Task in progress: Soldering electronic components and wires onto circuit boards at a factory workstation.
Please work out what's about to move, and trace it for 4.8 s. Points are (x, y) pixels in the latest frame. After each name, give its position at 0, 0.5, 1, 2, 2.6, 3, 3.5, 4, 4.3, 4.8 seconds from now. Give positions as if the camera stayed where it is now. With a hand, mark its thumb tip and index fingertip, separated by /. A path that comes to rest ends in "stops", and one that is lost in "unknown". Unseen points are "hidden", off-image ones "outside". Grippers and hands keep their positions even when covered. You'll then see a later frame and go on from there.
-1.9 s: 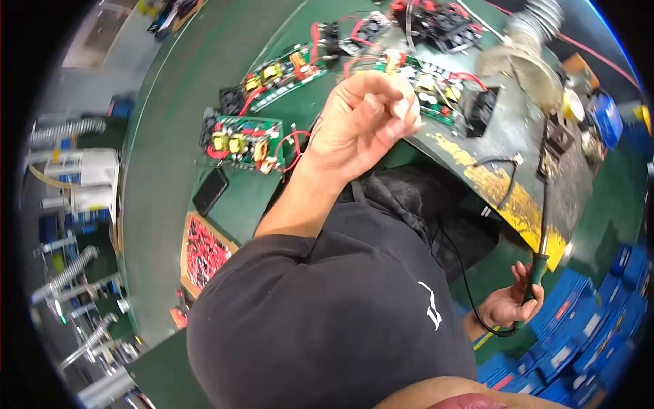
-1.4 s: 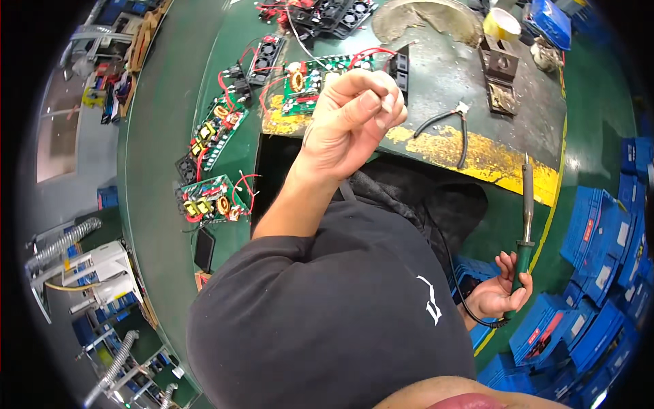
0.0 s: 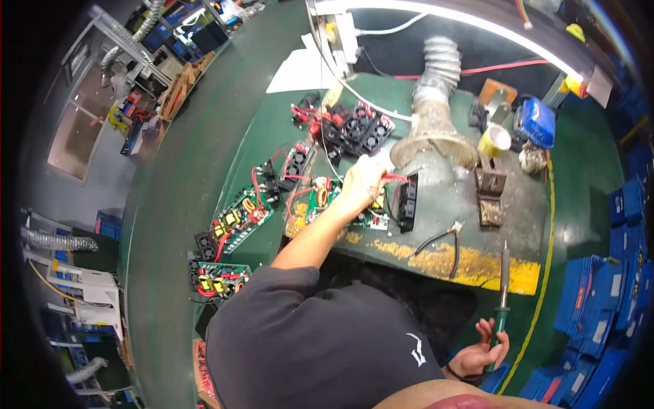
green-handled soldering iron: (503, 302) (516, 307) (516, 313) (487, 247) (480, 255) (470, 236) (465, 249) (483, 258) (489, 266) (506, 318)
green circuit board with wired black fan panel: (350, 202) (374, 177) (331, 157) (176, 192) (192, 202) (179, 238) stops
green circuit board with wired black fan panel: (222, 280) (222, 280) (222, 280) (222, 280) (222, 280) (226, 283) (226, 280) (202, 281) (146, 278) (292, 198)
left hand: (387, 182)/(382, 175) (377, 153)/(368, 150) (327, 86)/(322, 82) (155, 171)/(150, 177) (191, 193)/(189, 190) (201, 271)/(198, 268) (252, 288)/(241, 289) (197, 275)/(196, 277) (120, 276)/(124, 268) (241, 169)/(252, 148)
right hand: (501, 345)/(500, 327) (512, 350)/(510, 332) (508, 358)/(511, 338) (500, 299)/(494, 279) (492, 304)/(488, 284) (499, 285)/(487, 265) (496, 289)/(484, 272) (507, 298)/(498, 281) (509, 309)/(502, 290) (501, 363)/(503, 344)

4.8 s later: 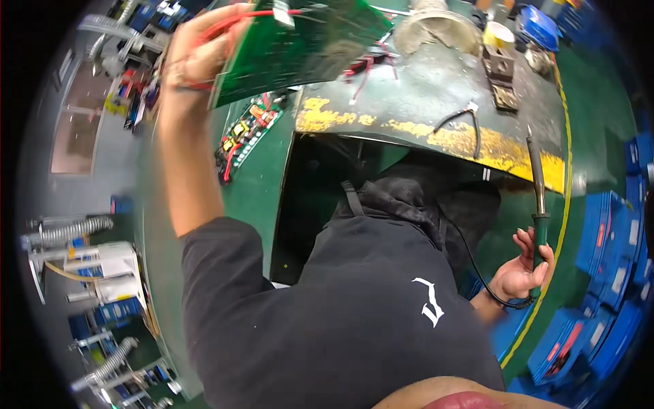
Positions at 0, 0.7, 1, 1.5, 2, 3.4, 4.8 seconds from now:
green-handled soldering iron: (541, 208) (531, 199) (533, 205) (522, 187) (513, 170) (519, 171) hidden
green circuit board with wired black fan panel: (296, 46) (367, 117) (365, 108) (365, 108) (366, 108) (368, 108) (359, 109)
left hand: (246, 20)/(256, 17) (335, 126)/(346, 113) (355, 88)/(357, 76) (382, 68)/(379, 51) (373, 61)/(377, 58) (387, 66)/(399, 54) (396, 85)/(390, 68)
right hand: (542, 264)/(541, 240) (543, 250)/(536, 228) (540, 260)/(536, 235) (526, 240)/(524, 215) (523, 222)/(517, 196) (526, 221)/(521, 197) unknown

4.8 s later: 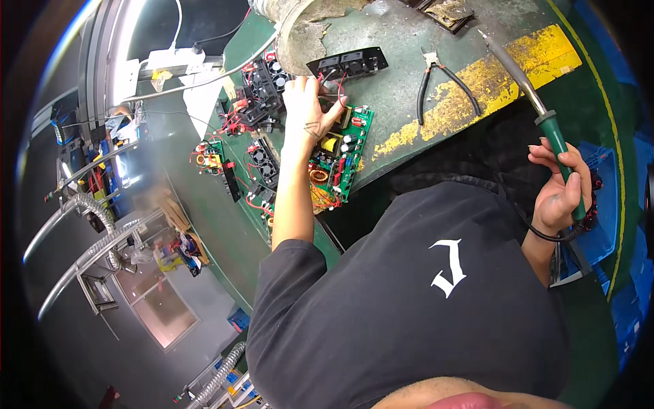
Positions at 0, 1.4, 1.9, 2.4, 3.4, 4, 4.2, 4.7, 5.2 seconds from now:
green-handled soldering iron: hidden (543, 106) (548, 101) (554, 70) (569, 92) (574, 82) (573, 80) (558, 77) (536, 73)
left hand: (344, 99)/(322, 91) (314, 80)/(319, 82) (349, 110)/(341, 104) (363, 168)/(351, 152) (487, 238)/(492, 219) (529, 183)/(542, 169) (522, 176)/(537, 163) (375, 151)/(382, 137) (253, 173)/(250, 174)

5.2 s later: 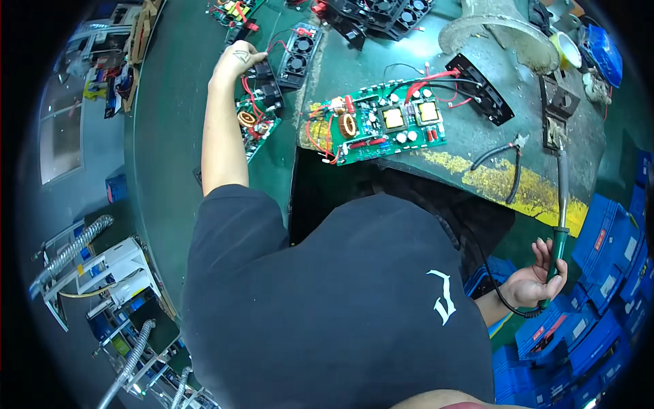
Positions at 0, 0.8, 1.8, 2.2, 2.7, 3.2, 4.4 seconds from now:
green-handled soldering iron: (561, 222) (553, 231) (521, 205) (522, 204) (521, 200) (522, 200) (529, 206)
long silver solder wire: hidden (344, 17) (375, 75) (378, 77) stops
left hand: (264, 50)/(258, 49) (309, 37)/(321, 31) (445, 125)/(460, 117) stops
right hand: (557, 281)/(559, 255) (546, 286)/(549, 262) (545, 250)/(532, 232) (547, 247)/(534, 229) (548, 242)/(535, 225) (548, 244)/(535, 226) (553, 254)/(541, 235)

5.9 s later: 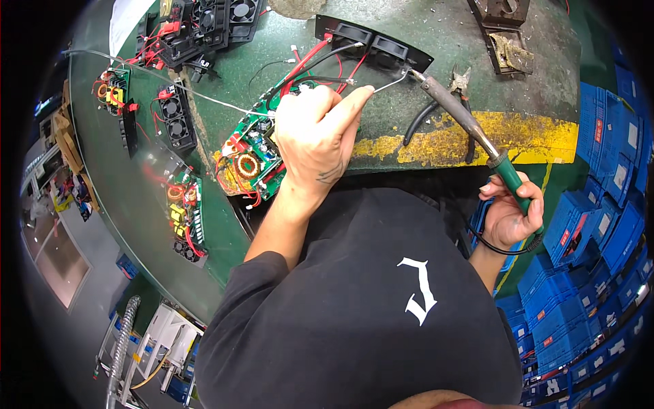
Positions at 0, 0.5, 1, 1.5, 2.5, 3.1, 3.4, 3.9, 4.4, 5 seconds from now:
green-handled soldering iron: (493, 153) (492, 153) (491, 152) (491, 155) (498, 159) (505, 175) (513, 178) (450, 117) (418, 126) (419, 126)
long silver solder wire: (246, 111) (243, 113) (245, 112) (247, 109) (231, 125) (214, 95) (243, 101) stops
left hand: (357, 108)/(367, 90) (356, 109)/(366, 91) (358, 109)/(368, 91) (360, 107)/(371, 89) (336, 124)/(336, 113) (314, 86)/(320, 61) (299, 101)/(306, 88) (312, 117)/(313, 104) (366, 105)/(367, 95) (325, 97)/(350, 83)
right hand: (539, 204)/(518, 186) (539, 205)/(517, 186) (538, 206)/(515, 186) (539, 208)/(515, 189) (542, 213)/(520, 195) (540, 236)/(524, 214) (539, 243)/(527, 216) (441, 157)/(441, 149) (404, 173)/(406, 167) (405, 177)/(403, 171)

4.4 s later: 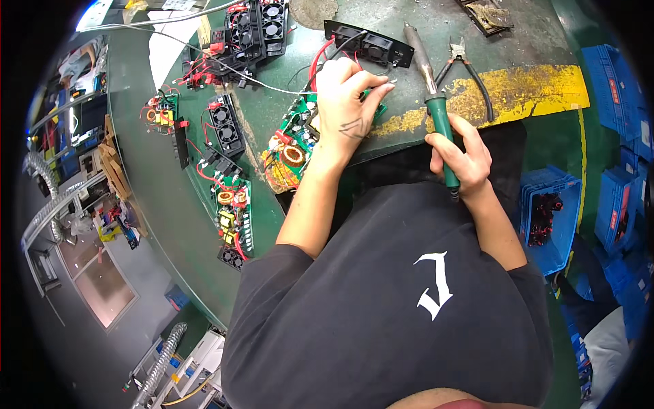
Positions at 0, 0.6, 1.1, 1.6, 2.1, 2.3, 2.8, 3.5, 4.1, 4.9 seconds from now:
green-handled soldering iron: (434, 95) (435, 95) (433, 96) (432, 96) (432, 96) (430, 97) (433, 95) (434, 96) (461, 115) (478, 153)
left hand: (387, 88)/(386, 78) (351, 84)/(367, 66) (364, 81)/(376, 65) (370, 86)/(374, 77) (369, 80)/(387, 65) (368, 79)/(385, 66) (378, 79)/(381, 69) (378, 82)/(371, 40) (380, 79)/(380, 43) (380, 77)/(373, 50)
right hand: (434, 142)/(433, 133) (436, 145)/(432, 137) (431, 146)/(430, 137) (429, 148)/(432, 136) (432, 147)/(432, 135) (432, 147)/(432, 135) (434, 146)/(434, 136) (433, 146)/(433, 136) (461, 177)/(465, 156) (511, 207)/(498, 194)

